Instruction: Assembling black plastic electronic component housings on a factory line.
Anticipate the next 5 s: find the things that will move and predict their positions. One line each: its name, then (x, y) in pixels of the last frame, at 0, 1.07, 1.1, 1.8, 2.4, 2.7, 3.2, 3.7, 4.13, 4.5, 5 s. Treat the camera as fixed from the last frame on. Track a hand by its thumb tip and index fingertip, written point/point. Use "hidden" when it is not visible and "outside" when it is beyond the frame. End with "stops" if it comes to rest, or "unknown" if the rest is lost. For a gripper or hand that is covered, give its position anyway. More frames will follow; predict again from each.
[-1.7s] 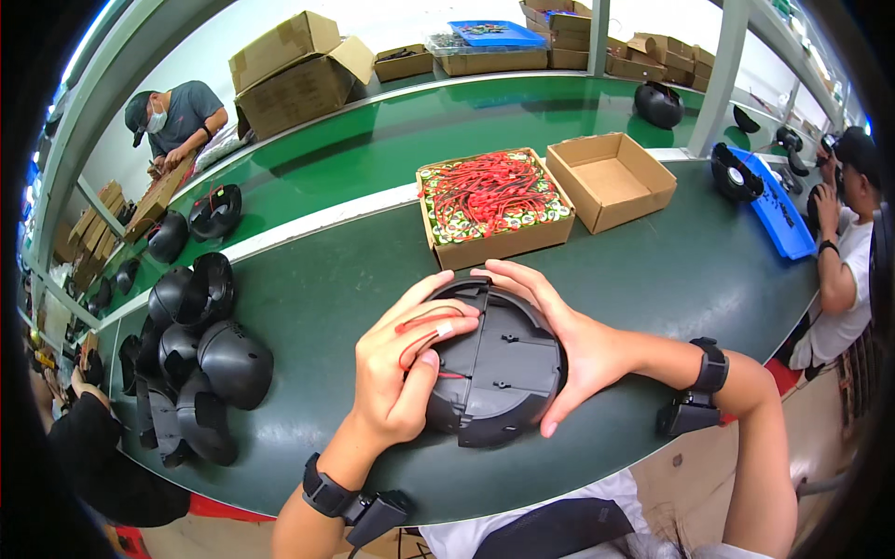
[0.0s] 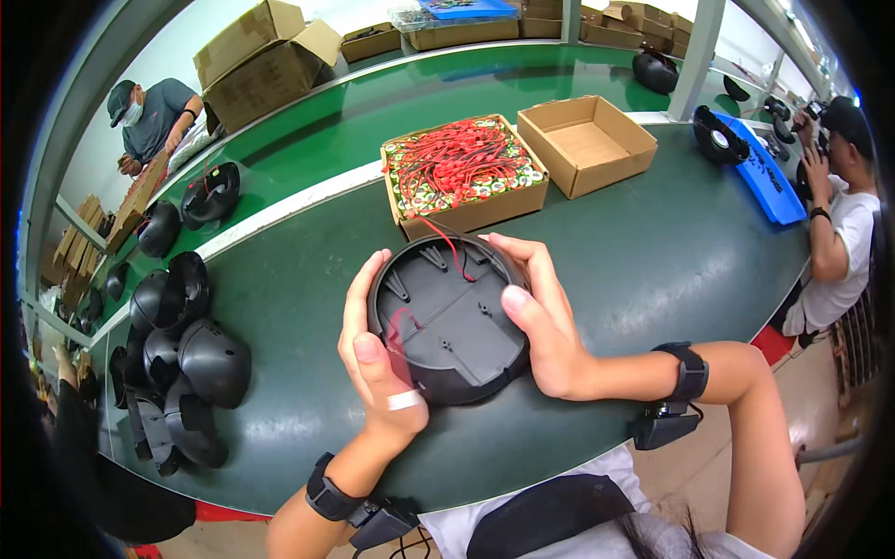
round black housing with wires: (447, 319) (479, 330) (478, 327) (415, 91) (468, 79) stops
black half shell with wires: (211, 196) (211, 196) (211, 196) (211, 196) (209, 187) (207, 203) (335, 318) (425, 340) (430, 343) (429, 343) (436, 342)
left hand: (344, 326)/(382, 251) (384, 307)/(415, 262) (383, 302)/(415, 260) (333, 275)/(355, 286) (343, 262)/(342, 304) (280, 276)/(296, 279) (387, 324)/(395, 284) (428, 368)/(432, 314) (433, 367)/(438, 315) (442, 360)/(439, 318) (442, 351)/(449, 302)
right hand: (498, 291)/(494, 245) (521, 373)/(472, 249) (523, 404)/(470, 251) (391, 103)/(439, 70) (269, 183)/(272, 161) (278, 201)/(277, 185) (437, 355)/(470, 334) (488, 277)/(465, 245) (506, 353)/(516, 345) (504, 371)/(510, 354) (414, 378)/(421, 349)

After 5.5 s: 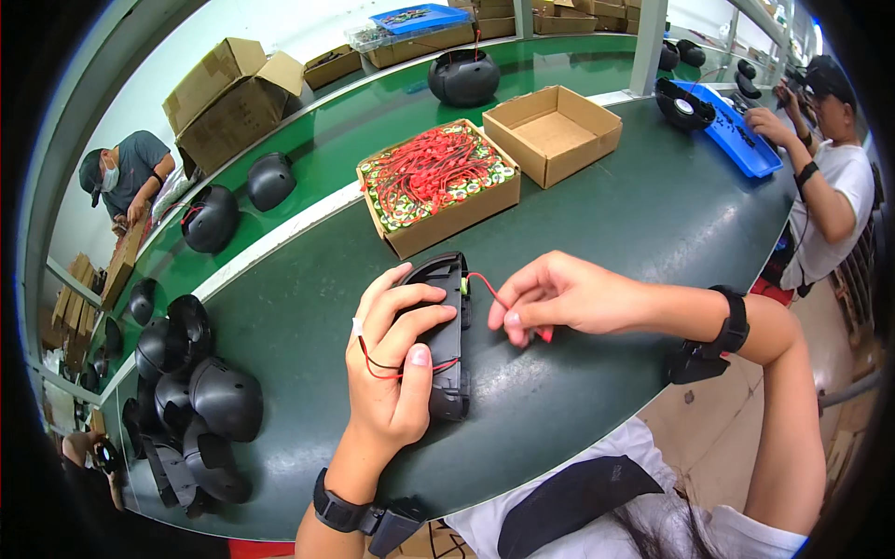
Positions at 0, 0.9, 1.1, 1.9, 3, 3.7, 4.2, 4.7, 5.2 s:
black half shell with wires: (443, 335) (448, 340) (451, 336) (368, 316) (398, 327) (422, 356) (432, 359) (437, 363) (437, 368)
plain black half shell: (270, 182) (270, 182) (270, 182) (317, 153) (475, 318) (480, 347) (494, 350) (499, 353) (505, 360)
left hand: (428, 348)/(449, 313) (425, 355)/(461, 299) (429, 353)/(460, 294) (350, 314)/(366, 271) (377, 334)/(386, 284) (413, 372)/(429, 308) (423, 375)/(438, 310) (427, 380)/(443, 316) (429, 384)/(447, 324)
right hand: (504, 326)/(501, 339) (477, 294)/(429, 260) (480, 297)/(434, 260) (282, 139)/(294, 127) (489, 293)/(483, 261) (476, 320)/(445, 265) (481, 321)/(454, 270) (483, 316)/(446, 263) (486, 297)/(446, 270)

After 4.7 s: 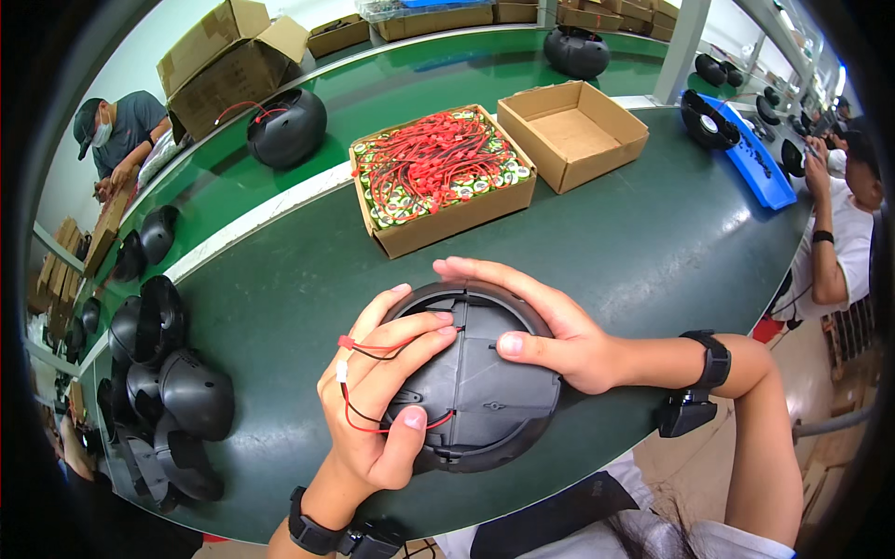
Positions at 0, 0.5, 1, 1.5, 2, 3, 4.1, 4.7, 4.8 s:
black half shell with wires: (432, 377) (431, 380) (431, 321) (431, 302) (322, 200) (311, 99) stops
plain black half shell: (506, 377) (509, 382) (506, 353) (455, 384) (341, 270) (317, 126) stops
black half shell with wires: (129, 259) (129, 259) (129, 259) (129, 259) (129, 259) (129, 259) (282, 344) (385, 380) (384, 378)
left hand: (425, 408)/(448, 334) (428, 413)/(451, 343) (325, 405)/(338, 284) (346, 373)/(365, 274) (246, 303)/(271, 312) (257, 274)/(268, 320) (279, 299)/(284, 236) (404, 350)/(420, 319) (406, 351)/(415, 323)
right hand: (495, 340)/(454, 270) (500, 317)/(454, 277) (509, 261)/(460, 252) (499, 431)/(457, 228) (346, 342)/(335, 147) (186, 207)/(176, 180) (390, 374)/(379, 330) (501, 423)/(497, 417) (495, 426)/(493, 412)

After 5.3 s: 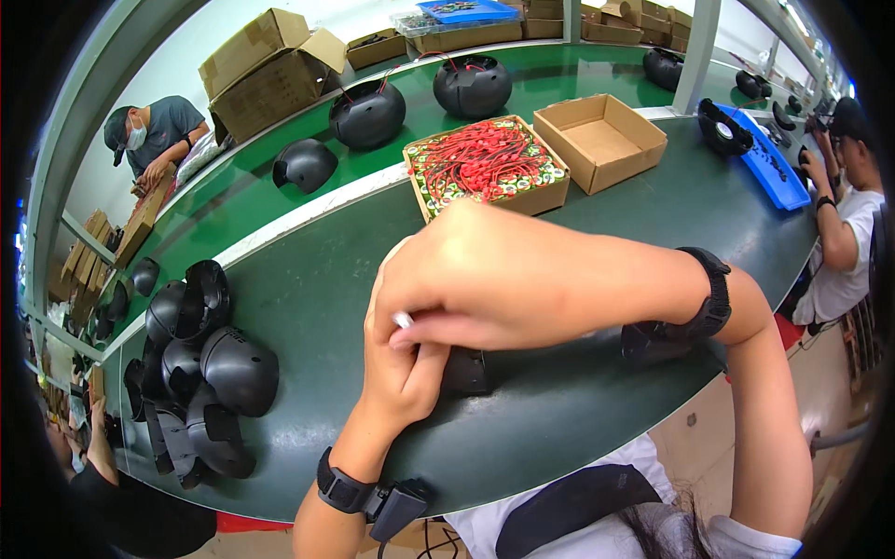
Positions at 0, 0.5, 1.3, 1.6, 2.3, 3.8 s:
black half shell with wires: (466, 366) (451, 316) (454, 318) (466, 344) (462, 320) (382, 295)
plain black half shell: (305, 165) (305, 165) (305, 165) (305, 165) (305, 165) (392, 136)
left hand: (443, 321)/(437, 270) (429, 313)/(457, 283) (420, 315)/(452, 291) (441, 333)/(474, 298) (430, 325)/(461, 278) (369, 290)/(385, 257)
right hand: (416, 333)/(393, 326) (509, 250)/(509, 233) (517, 261)/(509, 252) (475, 288)/(469, 272) (482, 289)/(441, 245) (362, 135)/(370, 115)

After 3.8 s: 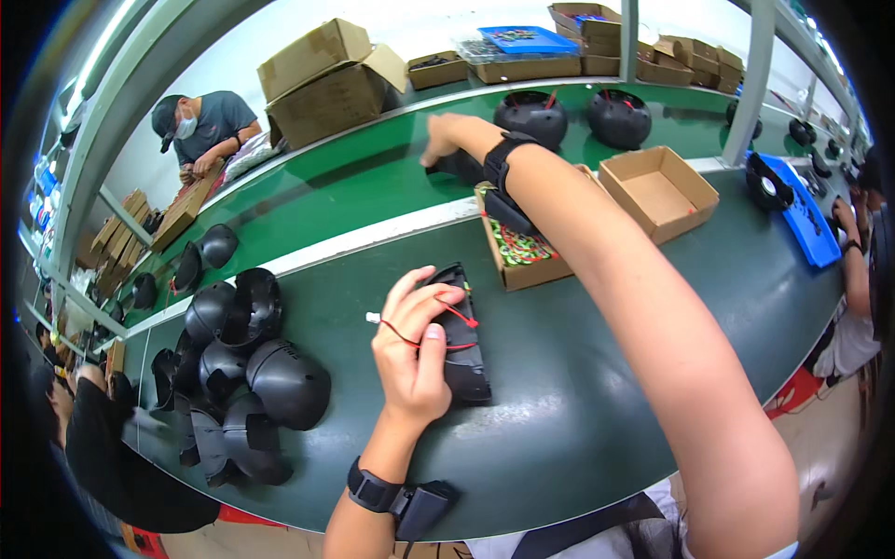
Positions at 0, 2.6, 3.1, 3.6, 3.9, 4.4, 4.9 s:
black half shell with wires: (460, 340) (539, 392) (539, 396) (548, 394) (543, 399) (547, 398) (535, 387)
plain black half shell: (457, 164) (606, 396) (604, 399) (612, 394) (605, 406) (606, 401) (594, 387)
left hand: (442, 328)/(457, 296) (545, 411)/(559, 361) (540, 408)/(561, 356) (553, 423)/(569, 367) unknown
right hand: (427, 160)/(436, 139) (593, 401)/(560, 313) (597, 407)/(562, 309) (600, 380)/(558, 307) (596, 392)/(554, 316) (601, 352)/(559, 312) (578, 341)/(544, 304)

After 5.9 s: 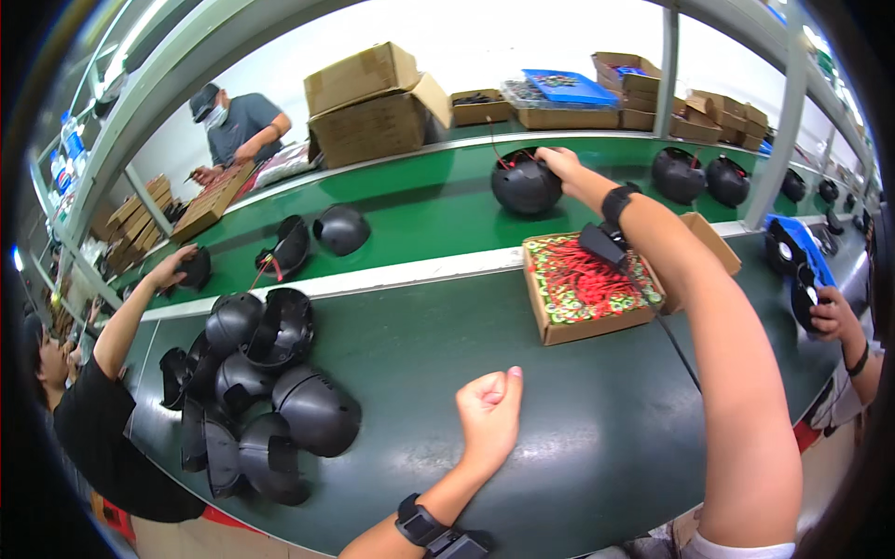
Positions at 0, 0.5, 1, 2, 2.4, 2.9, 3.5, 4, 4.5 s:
black half shell with wires: (512, 183) (558, 174) stops
plain black half shell: (544, 183) (588, 176) stops
black half shell with wires: (288, 247) (288, 247) (295, 251) (560, 428) (584, 439) (580, 435) (583, 434) (587, 443) (583, 443)
left hand: (519, 366)/(488, 407) (519, 355)/(496, 399) (535, 375)/(530, 377) (531, 394)/(549, 348) (578, 439)/(572, 416) (560, 420)/(567, 411) (563, 424)/(569, 407) (571, 452)/(599, 427) (568, 447)/(593, 429)
right hand: (534, 148)/(536, 151) (455, 111)/(458, 92) (316, 246)/(316, 242) (599, 345)/(603, 359) (576, 329)/(556, 340) (637, 416)/(643, 410) (659, 481)/(670, 480) (656, 389)/(648, 349) (615, 433)/(613, 418)

